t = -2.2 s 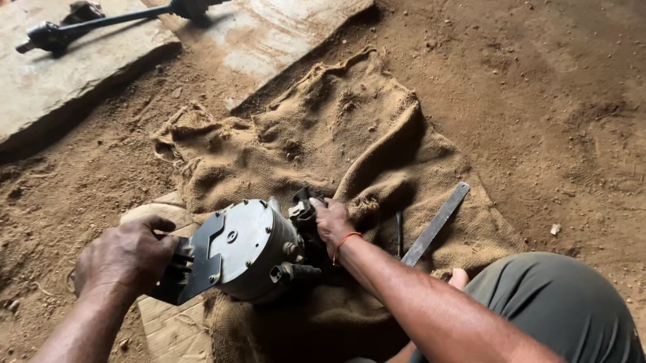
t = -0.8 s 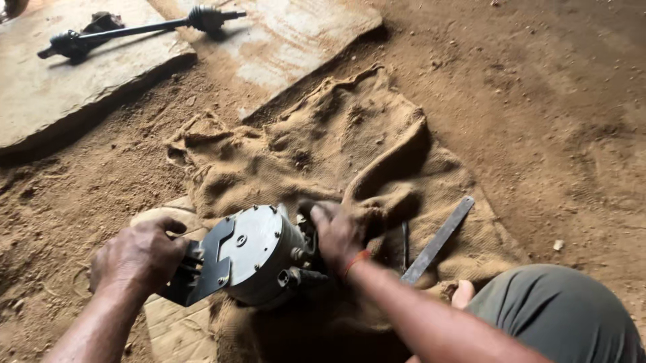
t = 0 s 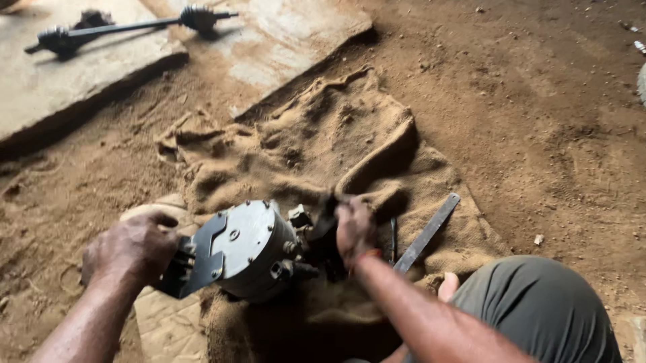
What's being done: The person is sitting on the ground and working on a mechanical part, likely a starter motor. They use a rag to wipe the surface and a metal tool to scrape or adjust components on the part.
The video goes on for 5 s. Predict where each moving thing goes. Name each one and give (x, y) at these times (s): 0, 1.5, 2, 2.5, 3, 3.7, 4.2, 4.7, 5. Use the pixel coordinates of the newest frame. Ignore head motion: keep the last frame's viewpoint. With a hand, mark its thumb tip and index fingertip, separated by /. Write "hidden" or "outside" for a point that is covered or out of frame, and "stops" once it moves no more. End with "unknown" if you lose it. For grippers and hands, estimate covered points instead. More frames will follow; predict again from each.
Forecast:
grey cylindrical metal part with black bracket: (249, 252) (247, 255) (250, 252) (251, 250) (244, 253) (258, 274) (257, 267) stops
dark grey rag: (328, 217) (316, 198) (267, 172) (276, 192) (322, 155) (353, 161) stops
flat hacksaw blade: (428, 233) (428, 233) (428, 233) (428, 233) (428, 233) (413, 215) (401, 202) (383, 175) (377, 170)
left hand: (175, 235)/(172, 223) (171, 239)/(162, 229) (170, 231)/(168, 223) (177, 232)/(173, 222) (181, 236)/(167, 222) (197, 253)/(187, 230) (200, 245)/(193, 224) (202, 240)/(196, 220) (204, 239)/(197, 217)
right hand: (337, 212)/(332, 201) (325, 183)/(321, 178) (274, 171)/(269, 160) (269, 210)/(261, 202) (326, 165)/(323, 145) (377, 239)/(368, 236) (309, 215)/(300, 206) (309, 206)/(312, 203) (301, 210)/(307, 203)

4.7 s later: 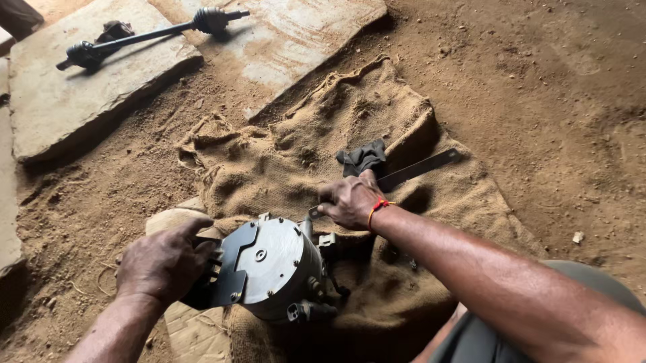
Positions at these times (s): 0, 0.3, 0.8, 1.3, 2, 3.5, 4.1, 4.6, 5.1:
grey cylindrical metal part with black bracket: (271, 270) (271, 270) (274, 271) (268, 271) (271, 278) (260, 278) (248, 284) (246, 285) (236, 286)
flat hacksaw blade: (392, 180) (384, 177) (379, 174) (381, 176) (389, 185) (380, 173) (374, 181) (367, 184) (365, 196)
left hand: (214, 248)/(208, 226) (215, 246)/(209, 223) (223, 244)/(213, 221) (222, 245)/(211, 221) (215, 254)/(211, 232) (209, 254)/(196, 226) (199, 265)/(181, 238) (194, 246)/(180, 238) (196, 239)/(179, 237)
right hand: (321, 209)/(324, 204) (312, 213)/(319, 205) (311, 224)/(320, 217) (309, 221)/(319, 216) (310, 222)/(316, 224) (313, 235)/(319, 232) (302, 239)/(307, 236) (302, 246)/(295, 247) (289, 243)/(288, 244)

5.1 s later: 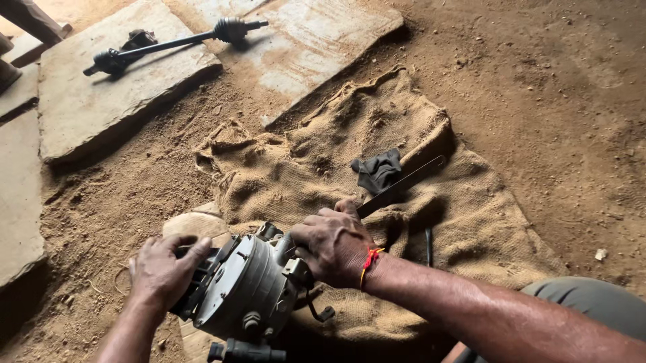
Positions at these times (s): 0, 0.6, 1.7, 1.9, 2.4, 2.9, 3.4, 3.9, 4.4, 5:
grey cylindrical metal part with black bracket: (246, 288) (255, 285) (246, 279) (246, 278) (248, 272) (248, 271) (242, 273) (245, 273) stops
flat hacksaw blade: (376, 203) (382, 214) (384, 215) (378, 220) (386, 214) (389, 211) (383, 214) (380, 216) (372, 225) (372, 223)
left hand: (208, 241)/(192, 238) (269, 254)/(256, 254) (253, 247)/(236, 231) (255, 247)/(240, 228) (248, 246)/(233, 230) (248, 250)/(233, 228) (243, 250)/(228, 232) (247, 245)/(232, 228) stops
right hand: (299, 247)/(298, 249) (301, 247)/(305, 250) (304, 243)/(308, 236) (293, 243)/(294, 244) (296, 241)/(302, 237) (289, 246)/(293, 246) (297, 243)/(305, 237) (291, 245)/(293, 242) (288, 252)/(286, 244) (286, 251)/(286, 244)

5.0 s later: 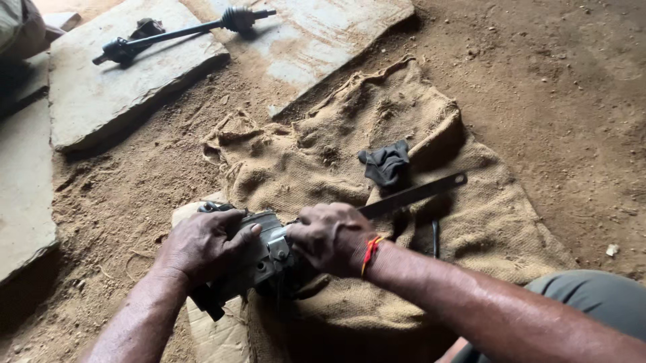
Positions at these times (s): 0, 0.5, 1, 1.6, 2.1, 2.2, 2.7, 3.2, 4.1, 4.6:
grey cylindrical metal part with black bracket: (255, 257) (249, 260) (260, 251) (258, 253) (260, 250) (259, 252) (257, 250) stops
flat hacksaw blade: (380, 209) (405, 197) (406, 231) (346, 288) (351, 299) (348, 298) (354, 279) (325, 294) (340, 287) (354, 280)
left hand: (256, 229)/(243, 217) (244, 232)/(232, 215) (250, 223)/(234, 209) (255, 220)/(239, 223) (255, 221)/(239, 214) (253, 219)/(239, 220) (250, 221)/(238, 218) (251, 216)/(236, 223) stops
right hand: (294, 236)/(294, 229) (310, 218)/(317, 212) (319, 218)/(305, 198) (308, 230)/(301, 210) (307, 224)/(299, 210) (303, 224)/(293, 209) (321, 207)/(317, 199) (298, 228)/(292, 207) (306, 221)/(298, 204) (305, 220)/(297, 204)

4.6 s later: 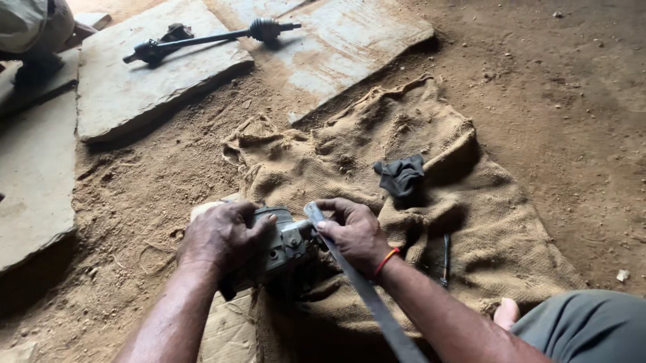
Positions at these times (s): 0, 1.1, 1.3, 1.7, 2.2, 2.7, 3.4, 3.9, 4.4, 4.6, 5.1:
flat hacksaw blade: (363, 287) (364, 276) (365, 277) (361, 315) (376, 285) (351, 319) (343, 311) (343, 295) (360, 307) (370, 293) (378, 267)
left hand: (273, 218)/(262, 218) (272, 220)/(259, 216) (272, 218)/(257, 211) (272, 220)/(258, 216) (269, 218)/(257, 215) (269, 220)/(257, 216) (270, 219)/(255, 221) (267, 221)/(253, 215) (266, 218)/(251, 214) (242, 194)/(238, 197) (199, 200)/(204, 193)
right hand: (320, 225)/(312, 209) (318, 225)/(304, 200) (319, 223)/(305, 199) (328, 245)/(316, 216) (324, 229)/(307, 216) (320, 243)/(304, 209) (310, 241)/(297, 211) (320, 231)/(309, 202) (314, 241)/(305, 213) (332, 234)/(322, 203) (357, 224)/(351, 207)

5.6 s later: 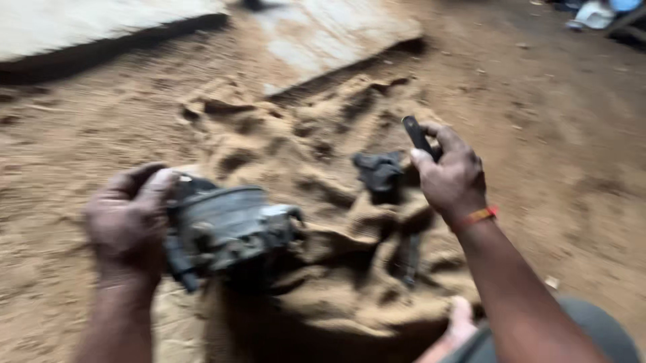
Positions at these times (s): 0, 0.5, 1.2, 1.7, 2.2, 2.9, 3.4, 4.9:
grey cylindrical metal part with black bracket: (229, 234) (227, 228) (231, 246) (230, 246) (223, 248) (229, 239) (233, 244) (225, 239)
flat hacksaw blade: (428, 153) (424, 197) (432, 233) (442, 275) stops
thin metal pick tool: (412, 260) (412, 260) (392, 240) (237, 312) (217, 302) (227, 304) (237, 297) (258, 273)
left hand: (165, 167)/(166, 160) (169, 177)/(164, 168) (162, 189)/(162, 181) (163, 192)/(165, 183) (167, 195)/(165, 186) (164, 193)/(164, 183) (169, 196)/(168, 187) (143, 209)/(163, 188)
right hand: (412, 155)/(417, 133) (409, 210)/(413, 206) (362, 249)/(363, 248) (227, 313)/(199, 294) (219, 314)/(200, 297) (236, 308)/(215, 289) (234, 320)/(212, 284) (259, 286)/(264, 276)

